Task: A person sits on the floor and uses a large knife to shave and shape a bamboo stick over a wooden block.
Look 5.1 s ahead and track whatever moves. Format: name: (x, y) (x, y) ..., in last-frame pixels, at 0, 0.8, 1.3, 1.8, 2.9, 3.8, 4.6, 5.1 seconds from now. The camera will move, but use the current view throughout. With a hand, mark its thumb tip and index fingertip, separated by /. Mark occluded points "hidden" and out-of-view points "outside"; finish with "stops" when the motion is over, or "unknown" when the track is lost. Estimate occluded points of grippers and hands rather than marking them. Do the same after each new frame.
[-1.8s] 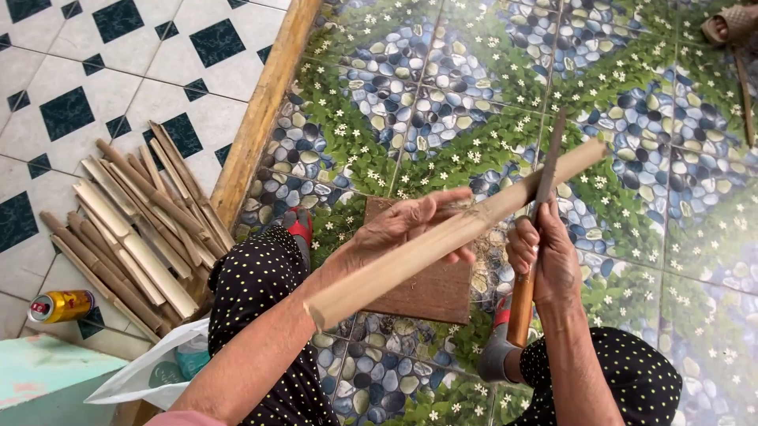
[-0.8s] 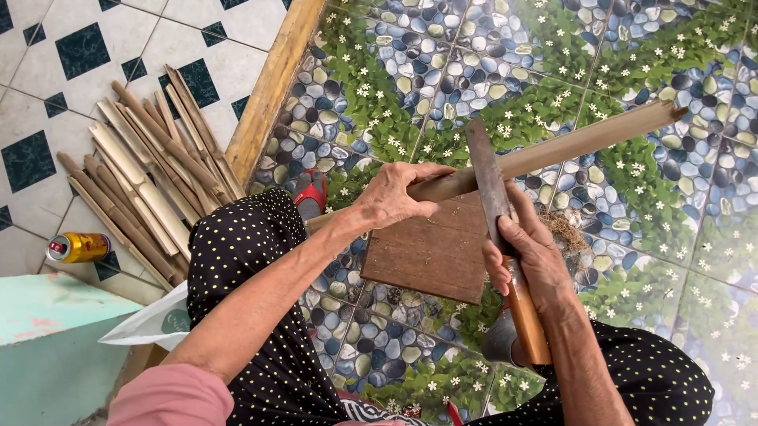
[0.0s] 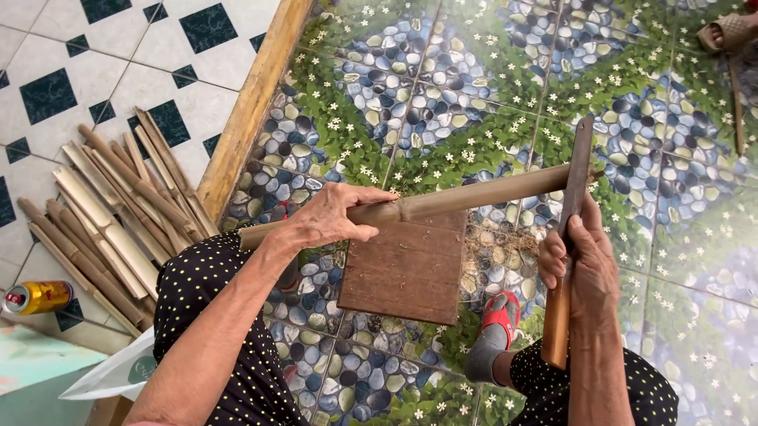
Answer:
split bamboo stick: (417, 207) (415, 202) (398, 202) (411, 208) (398, 186) (413, 212) (401, 179) (413, 202)
large knife with wooden handle: (568, 237) (491, 250) (551, 240) (440, 266) (591, 246) (459, 261) (554, 240) (466, 261)
left hand: (370, 234)/(398, 198) (377, 207)/(392, 201) (384, 212)/(385, 203) (398, 212)/(391, 215) (370, 199)/(361, 194) (405, 230)/(409, 205) (380, 205)/(391, 174) (393, 217)/(408, 200)
right hand: (571, 220)/(575, 186) (495, 228)/(490, 204) (554, 215)/(554, 200) (436, 245)/(426, 240) (607, 226)/(601, 223) (453, 243)/(458, 209) (562, 218)/(553, 188) (467, 238)/(460, 213)

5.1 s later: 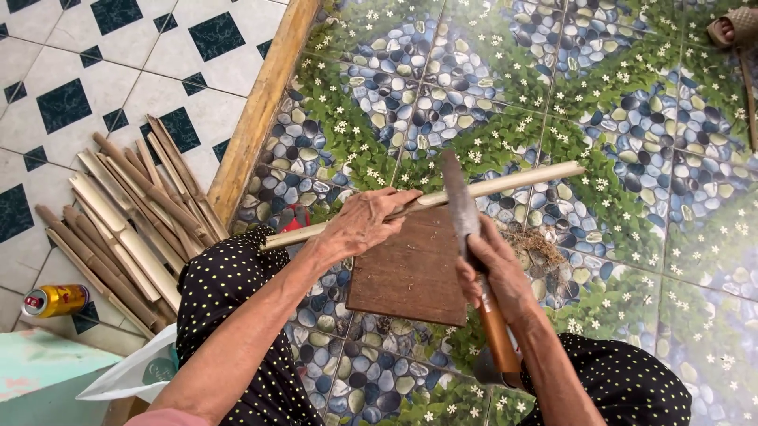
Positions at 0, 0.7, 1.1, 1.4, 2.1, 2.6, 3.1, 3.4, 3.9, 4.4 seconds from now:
split bamboo stick: (423, 202) (417, 197) (427, 206) (433, 205) (428, 204) (413, 196) (410, 201) (420, 188) (445, 191) (455, 197)
large knife with wooden handle: (476, 260) (572, 240) (451, 267) (460, 268) (467, 261) (523, 243) (535, 240) (541, 235) (451, 261) (466, 249)
left hand: (403, 217)/(417, 201) (397, 215)/(415, 195) (407, 219)/(412, 210) (417, 223)/(409, 218) (415, 221)/(409, 211) (399, 212)/(398, 204) (401, 212)/(400, 209) (412, 205)/(412, 200) (421, 200)/(433, 192) (435, 210)/(445, 209)
right hand: (477, 238)/(470, 213) (584, 212)/(569, 198) (444, 252)/(431, 240) (453, 251)/(437, 239) (469, 246)/(457, 240) (526, 221)/(519, 221) (541, 219)/(531, 219) (548, 215)/(543, 201) (450, 243)/(437, 255) (461, 231)/(462, 250)

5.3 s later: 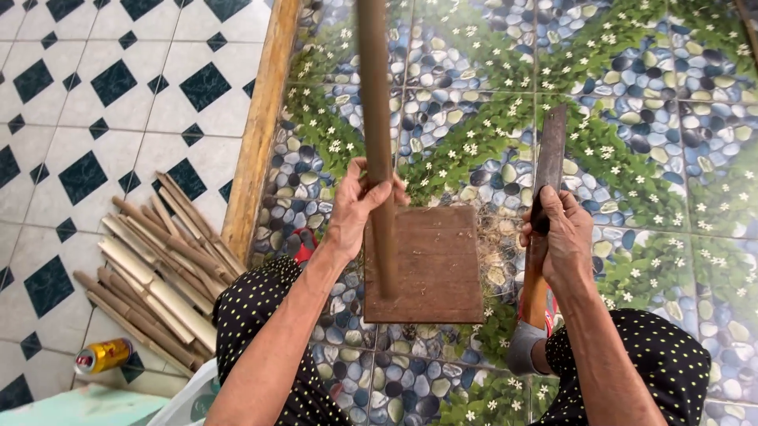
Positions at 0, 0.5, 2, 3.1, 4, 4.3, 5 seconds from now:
split bamboo stick: (379, 166) (368, 178) (380, 199) (390, 201) (395, 217) (387, 223) (379, 228)
large knife with wooden handle: (541, 222) (512, 227) (473, 253) (448, 259) (451, 258) (459, 262) (477, 263)
left hand: (393, 182)/(383, 164) (402, 182)/(405, 173) (402, 215)/(396, 204) (405, 224)/(404, 227) (409, 227)/(406, 223) (408, 233)/(408, 230) (408, 234)/(408, 233)
right hand: (546, 186)/(541, 201) (509, 202)/(507, 205) (460, 260)/(465, 234) (455, 272)/(447, 265) (461, 271)/(447, 261) (466, 274)/(456, 264) (482, 271)/(475, 262)

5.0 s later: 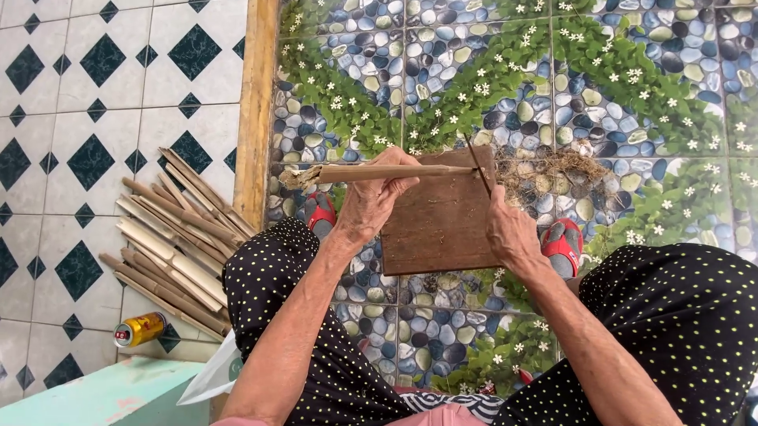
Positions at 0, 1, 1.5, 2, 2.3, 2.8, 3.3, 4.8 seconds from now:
split bamboo stick: (388, 173) (385, 166) (379, 166) (369, 159) (381, 146) (410, 171) (452, 218) (426, 197)
large knife with wooden handle: (495, 207) (450, 189) (482, 192) (495, 195) (518, 166) (565, 146) (564, 124) (484, 175)
left hand: (420, 176)/(420, 175) (414, 171)/(408, 162) (413, 169)/(410, 158) (401, 160)/(404, 149) (377, 139)/(379, 127) (413, 182)/(442, 146) (459, 226)/(473, 201) (431, 178)/(435, 151)
right hand: (502, 214)/(494, 206) (449, 194)/(449, 191) (487, 195)/(480, 188) (485, 187)/(484, 187) (507, 150)/(504, 168) (552, 129)/(552, 143) (534, 124)/(546, 149) (470, 168)/(470, 140)

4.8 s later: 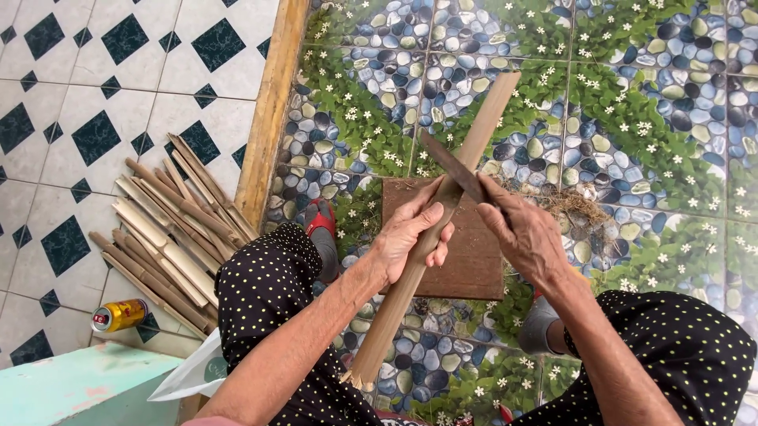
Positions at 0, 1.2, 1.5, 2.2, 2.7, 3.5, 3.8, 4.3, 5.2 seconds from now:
split bamboo stick: (435, 225) (436, 221) (442, 219) (462, 243) (435, 225) (439, 215) (450, 222) (464, 240) (490, 242)
large knife with wooden handle: (495, 211) (508, 219) (534, 190) (640, 153) (518, 201) (503, 221) (541, 193) (615, 153) (668, 157)
left hand: (442, 207)/(449, 180) (439, 216)/(450, 193) (446, 222)/(454, 195) (462, 253)/(471, 223) (448, 227)/(456, 191) (449, 233)/(453, 198) (446, 244)/(463, 207) (463, 267)/(480, 233) (486, 270)/(491, 246)
right hand: (482, 202)/(485, 174) (487, 221)/(492, 183) (517, 190)/(524, 159) (639, 150)/(641, 123) (502, 204)/(509, 173) (486, 227)/(491, 187) (520, 196)/(532, 159) (608, 157)/(612, 130) (625, 145)/(626, 163)

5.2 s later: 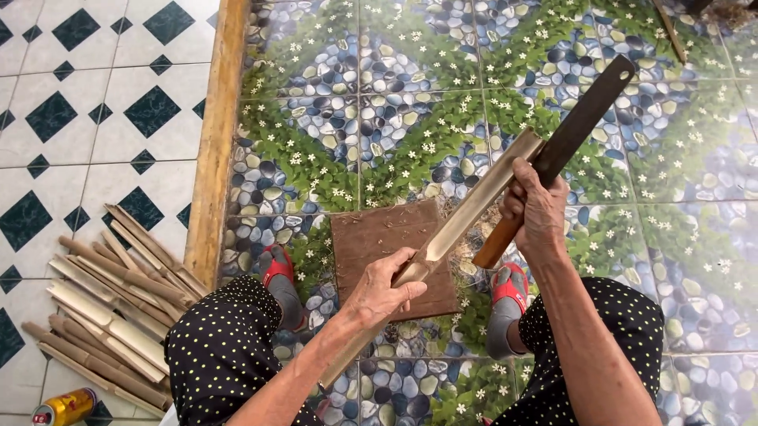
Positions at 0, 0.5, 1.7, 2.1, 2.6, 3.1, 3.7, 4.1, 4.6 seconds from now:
split bamboo stick: (426, 259) (401, 251) (364, 224) (394, 237) (396, 235) (409, 187) (398, 192) (400, 191) (398, 177)
large knife with wooden handle: (551, 163) (521, 175) (472, 208) (541, 180) (535, 184) (548, 180) (556, 155) (544, 156) (536, 170)
left hand: (427, 286)/(428, 262) (409, 265)/(411, 244) (371, 231)/(367, 211) (398, 255)/(393, 234) (392, 260)/(389, 223) (455, 333)/(440, 154) (408, 214)/(537, 160) (404, 216)/(568, 163) (401, 227)/(478, 223)
right hand: (517, 158)/(522, 172) (501, 176)/(498, 156) (466, 191)/(455, 186) (532, 161)/(528, 174) (519, 162)/(530, 179) (534, 159)/(530, 169) (552, 211)/(601, 176) (555, 185)/(565, 177) (530, 157)/(519, 169)

